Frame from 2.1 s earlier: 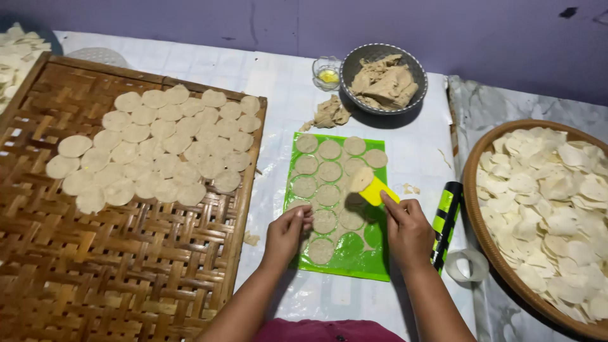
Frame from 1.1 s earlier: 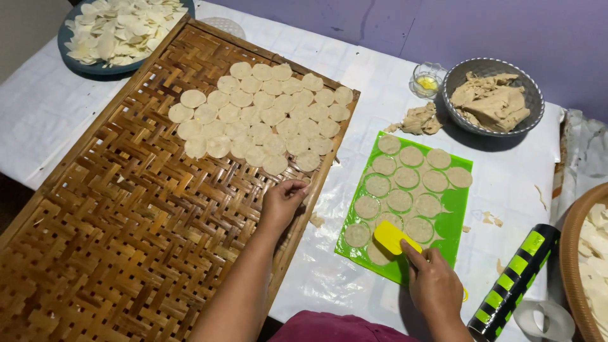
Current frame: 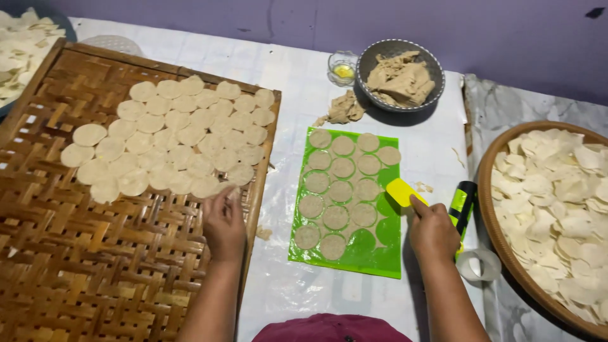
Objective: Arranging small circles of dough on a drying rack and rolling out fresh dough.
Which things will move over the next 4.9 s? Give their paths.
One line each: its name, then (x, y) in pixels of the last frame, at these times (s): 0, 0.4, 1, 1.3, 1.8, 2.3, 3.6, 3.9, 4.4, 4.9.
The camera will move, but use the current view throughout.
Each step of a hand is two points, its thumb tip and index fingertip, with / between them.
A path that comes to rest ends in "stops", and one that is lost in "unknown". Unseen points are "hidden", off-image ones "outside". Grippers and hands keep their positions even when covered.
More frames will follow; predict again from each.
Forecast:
yellow spatula: (405, 195) (400, 178) (404, 159) (348, 194) (320, 220) (331, 217) (385, 189) (398, 162) (386, 161) (359, 153)
dough circle: (389, 156) (389, 156) (391, 146) (323, 188) (273, 221) (219, 177) stops
dough circle: (368, 143) (368, 143) (368, 143) (368, 143) (368, 143) (368, 143) (368, 143) (368, 143) (368, 143) (341, 145)
left hand: (240, 198)/(236, 189) (301, 241)/(305, 233) (285, 222)/(289, 212) (289, 184)/(300, 184) (273, 212)/(275, 208) (217, 175)/(218, 167) (197, 186)/(198, 174) (260, 222)/(269, 212) (275, 239)/(284, 216) (289, 207)/(289, 193)
right hand: (418, 214)/(412, 200) (410, 184)/(414, 191) (408, 177)/(406, 166) (360, 211)/(351, 196) (338, 237)/(329, 224) (352, 240)/(342, 221) (400, 209)/(396, 195) (407, 175)/(406, 167) (403, 167)/(397, 165) (374, 169)/(368, 157)

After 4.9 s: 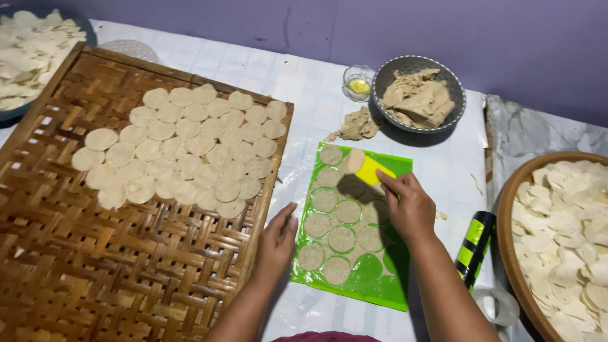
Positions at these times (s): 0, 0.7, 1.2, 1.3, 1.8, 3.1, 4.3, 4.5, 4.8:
yellow spatula: (371, 171) (323, 236) (334, 241) (338, 242) (359, 237) (407, 192) (360, 221) (350, 229) (332, 244)
dough circle: (353, 161) (240, 228) (224, 221) (222, 218) (214, 214) stops
dough circle: (378, 181) (378, 181) (378, 181) (378, 181) (378, 181) (378, 181) (336, 218) (326, 226) (309, 242)
left hand: (295, 223)/(296, 208) (234, 229)/(232, 222) (212, 217)/(213, 214) (210, 213)/(210, 211) (202, 211)/(203, 210) (239, 236)/(243, 230) (321, 219)/(324, 215) (311, 231)/(312, 227) (288, 239)/(291, 230)
right hand: (386, 189)/(380, 176) (348, 257)/(334, 240) (360, 264)/(347, 246) (364, 264)/(351, 246) (380, 261)/(372, 243) (419, 205)/(421, 198) (373, 235)/(365, 221) (368, 249)/(356, 234) (352, 267)/(338, 248)

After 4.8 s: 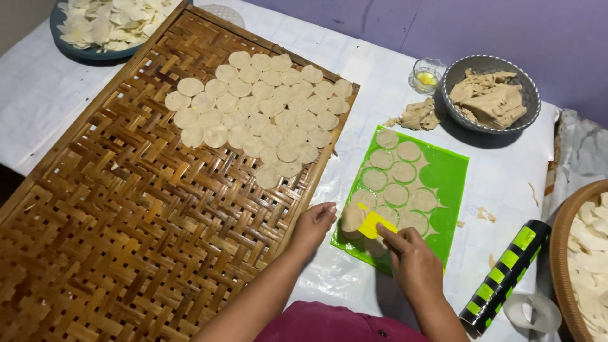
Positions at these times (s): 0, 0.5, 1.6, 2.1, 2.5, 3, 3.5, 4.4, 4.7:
yellow spatula: (374, 225) (374, 232) (380, 238) (379, 239) (379, 240) (437, 200) (432, 171) (456, 183) (429, 184)
dough circle: (352, 219) (328, 210) (307, 180) (310, 179) stops
dough scrap: hidden hidden hidden hidden (422, 162) (422, 162) (422, 162) (443, 176) (417, 182)
left hand: (332, 213)/(335, 207) (326, 209)/(327, 207) (300, 179)/(297, 172) (311, 179)/(312, 173) (299, 176)/(299, 170) (309, 171)/(302, 160) (344, 228)/(347, 215) (340, 226)/(343, 212) (339, 226)/(343, 212)
right hand: (391, 250)/(380, 229) (391, 256)/(384, 241) (399, 265)/(392, 245) (398, 265)/(390, 247) (398, 264)/(391, 248) (451, 221)/(445, 210) (445, 181)/(442, 178) (464, 196)/(467, 187) (449, 189)/(441, 185)

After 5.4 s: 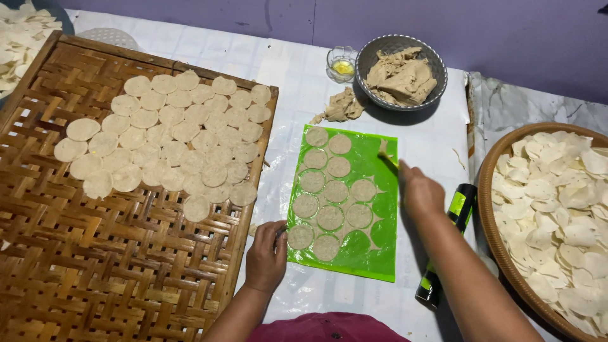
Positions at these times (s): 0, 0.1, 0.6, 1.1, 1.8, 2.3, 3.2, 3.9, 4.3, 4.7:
yellow spatula: (389, 162) (385, 172) (401, 194) (362, 157) (363, 143) (318, 231) (334, 243) (361, 177) (350, 140) (346, 139)
dough circle: (339, 144) (339, 144) (339, 144) (339, 144) (347, 130) (295, 229) (179, 200) (173, 200) stops
left hand: (284, 237)/(284, 222) (284, 237)/(284, 222) (281, 238)/(282, 222) (281, 235)/(282, 220) (268, 227)/(271, 216) (285, 225)/(288, 222) (167, 198)/(169, 192) (180, 199)/(153, 183) (279, 244)/(280, 229) (279, 243)/(280, 230)
right hand: (409, 185)/(401, 161) (397, 196)/(393, 173) (407, 209)/(409, 197) (369, 163)/(377, 165) (376, 164)/(366, 148) (348, 248)/(324, 233) (363, 270)/(344, 246) (370, 201)/(368, 184) (356, 145)/(362, 150) (351, 144)/(365, 145)

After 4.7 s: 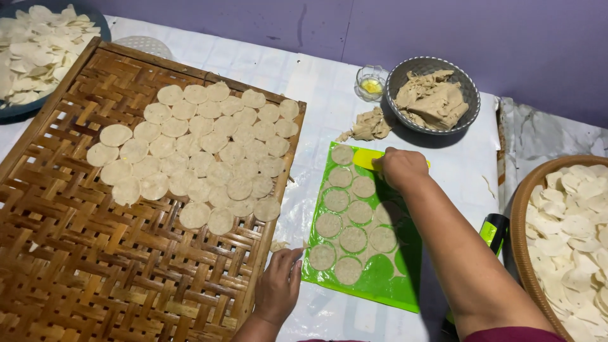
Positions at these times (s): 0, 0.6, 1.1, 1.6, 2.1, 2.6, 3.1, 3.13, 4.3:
yellow spatula: (370, 160) (359, 158) (327, 211) (318, 236) (345, 255) (354, 261) (415, 236) (422, 236) (386, 194)
dough circle: (342, 155) (341, 154) (301, 211) (292, 239) (168, 222) (179, 207) stops
left hand: (298, 266)/(299, 251) (296, 265)/(298, 251) (262, 215)/(286, 214) (286, 235)/(284, 229) (162, 218)/(167, 214) (168, 202)/(170, 199) (166, 199)/(165, 193) (164, 199)/(163, 192) (307, 254)/(313, 239)
right hand: (376, 165)/(389, 166) (368, 170)/(362, 162) (345, 232)/(334, 217) (338, 255)/(324, 243) (366, 280)/(356, 259) (373, 288)/(368, 265) (423, 265)/(424, 246) (428, 264)/(429, 245) (389, 210)/(390, 201)

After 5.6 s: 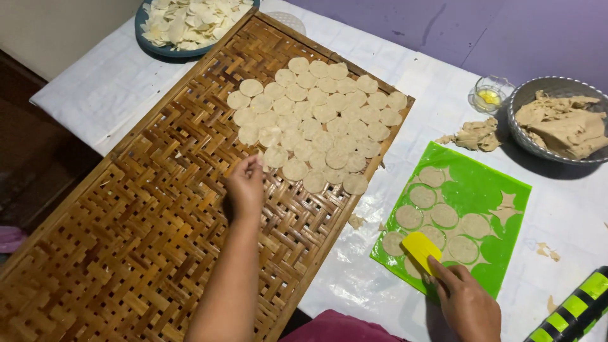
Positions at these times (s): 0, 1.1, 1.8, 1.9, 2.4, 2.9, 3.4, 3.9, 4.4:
yellow spatula: (423, 253) (485, 232) (462, 197) (460, 196) (453, 183) (409, 217) (389, 237) (401, 251) (409, 254)
dough circle: (431, 177) (431, 177) (431, 177) (431, 177) (435, 173) (385, 206) (349, 204) (237, 150) (237, 145)
left hand: (258, 166)/(258, 158) (237, 150)/(237, 147) (233, 159)/(223, 151) (241, 162)/(231, 151) (326, 188)/(327, 174) (372, 201)/(374, 201) (343, 203)/(343, 198) (231, 150)/(233, 144) (226, 141)/(229, 141)
right hand: (436, 284)/(433, 262) (488, 261)/(491, 244) (476, 218)/(469, 209) (476, 219)/(469, 209) (458, 202)/(455, 190) (419, 243)/(414, 225) (399, 264)/(397, 243) (413, 280)/(411, 260) (420, 282)/(419, 262)

